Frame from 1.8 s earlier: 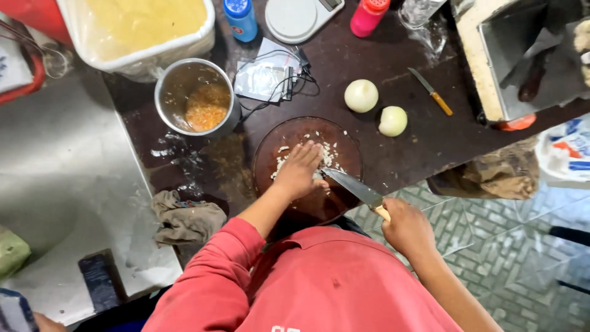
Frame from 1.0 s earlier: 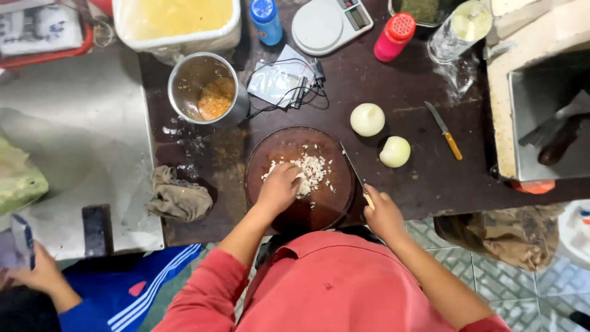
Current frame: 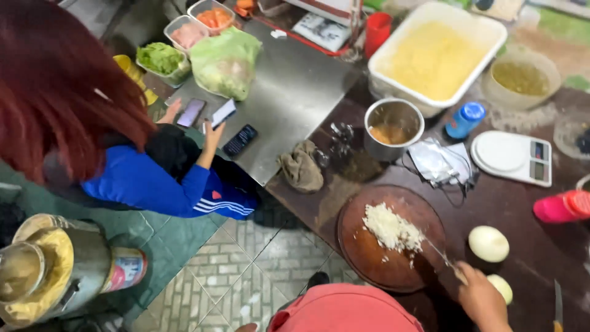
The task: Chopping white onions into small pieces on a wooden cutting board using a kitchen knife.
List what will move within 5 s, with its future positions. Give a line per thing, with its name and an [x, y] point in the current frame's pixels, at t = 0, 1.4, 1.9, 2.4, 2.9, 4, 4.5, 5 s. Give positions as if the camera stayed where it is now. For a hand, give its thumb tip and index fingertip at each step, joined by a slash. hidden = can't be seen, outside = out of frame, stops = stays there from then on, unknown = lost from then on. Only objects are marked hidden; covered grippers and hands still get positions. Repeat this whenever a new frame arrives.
large kitchen knife with cream handle: [445, 259] [417, 236] [426, 241] [416, 242] [416, 242] [416, 242] [416, 242] [423, 243]
left hand: [257, 323]/[255, 316] [247, 283]/[243, 279] unknown
right hand: [463, 286]/[457, 266] [412, 256]/[424, 246] [402, 279]/[419, 266] unknown

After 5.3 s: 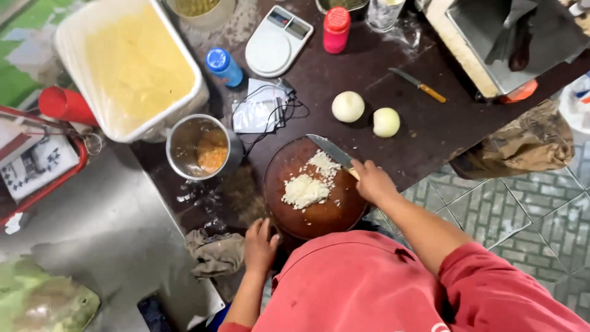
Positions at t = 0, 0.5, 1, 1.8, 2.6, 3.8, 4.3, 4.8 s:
large kitchen knife with cream handle: [341, 159] [337, 187] [329, 188] [334, 180] [335, 172] [332, 181] [331, 189] [329, 194]
left hand: [276, 236]/[265, 219] [303, 238]/[283, 214] [323, 203]/[313, 164] [330, 195]/[314, 157] [329, 185]/[310, 151] [321, 163]/[311, 145] [333, 157]/[329, 133] [330, 159]/[325, 137]
right hand: [357, 184]/[354, 161] [355, 208]/[359, 200] [345, 199]/[347, 196] [351, 186]/[355, 182] [348, 183]/[354, 176] [348, 190]/[353, 185] [338, 201]/[343, 196] [335, 203]/[340, 202]

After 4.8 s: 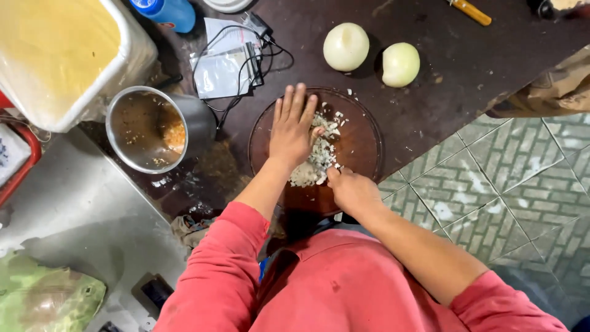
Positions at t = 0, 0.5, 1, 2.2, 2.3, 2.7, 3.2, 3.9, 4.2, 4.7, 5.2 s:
large kitchen knife with cream handle: [325, 164] [332, 160] [344, 150] [328, 161] [331, 162] [318, 171] [326, 170] [341, 172] [337, 157] [334, 166] [322, 169]
left hand: [321, 128]/[313, 98] [332, 116]/[318, 85] [340, 107]/[327, 76] [323, 119]/[311, 89] [325, 126]/[316, 96] [318, 129]/[310, 98] [327, 133]/[325, 104] [340, 128]/[339, 98] [339, 118]/[332, 86] [333, 119]/[322, 88] [327, 137]/[320, 103]
right hand: [331, 183]/[337, 180] [350, 174]/[353, 168] [359, 167]/[364, 158] [343, 178]/[346, 172] [345, 180]/[345, 173] [330, 188]/[332, 180] [344, 187]/[345, 182] [349, 188]/[355, 181] [350, 180]/[356, 172] [350, 180]/[353, 176] [339, 187]/[340, 184]

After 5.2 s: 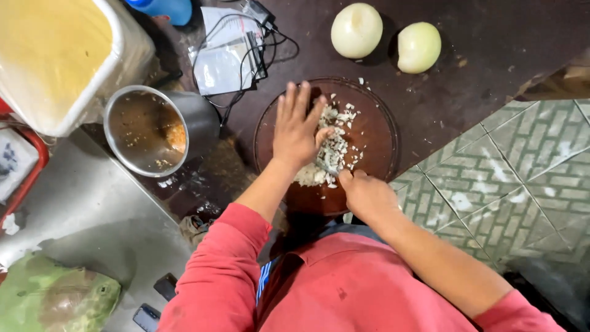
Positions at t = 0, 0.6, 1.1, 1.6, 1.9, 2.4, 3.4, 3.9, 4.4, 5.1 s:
large kitchen knife with cream handle: [332, 170] [342, 170] [343, 170] [338, 174] [339, 176] [340, 155] [367, 186] [359, 151] [361, 149] [322, 162]
pile of chopped white onion: [326, 152] [326, 152] [326, 152] [326, 152] [326, 152] [326, 152] [326, 152] [305, 161] [312, 150] [318, 150]
left hand: [337, 135]/[329, 99] [351, 140]/[347, 103] [341, 128]/[332, 92] [339, 132]/[327, 98] [339, 127]/[328, 93] [335, 112]/[326, 79] [291, 222]/[271, 216] [293, 192]/[279, 183] [288, 157]/[292, 148] [315, 109]/[302, 89]
right hand: [351, 189]/[352, 185] [356, 192]/[359, 186] [349, 195]/[354, 186] [347, 195]/[352, 186] [348, 190]/[354, 178] [351, 174]/[356, 162] [398, 194]/[394, 179] [387, 170]/[387, 153] [372, 183]/[377, 165] [335, 179]/[342, 173]

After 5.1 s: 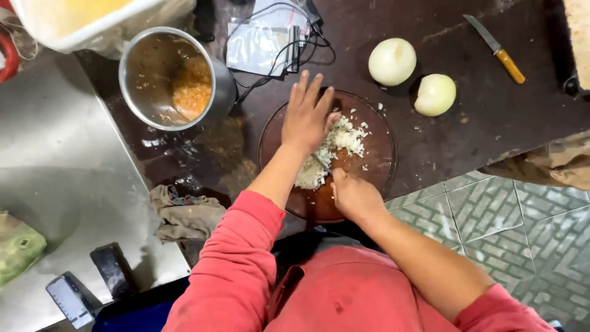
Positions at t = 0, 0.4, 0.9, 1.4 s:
large kitchen knife with cream handle: [325, 166] [327, 172] [334, 156] [345, 151]
left hand: [338, 114]/[332, 92] [336, 114]/[329, 85] [341, 105]/[340, 79] [350, 103]/[351, 78]
right hand: [334, 185]/[341, 181] [336, 187]/[343, 180] [344, 177]/[350, 170] [358, 174]/[360, 168]

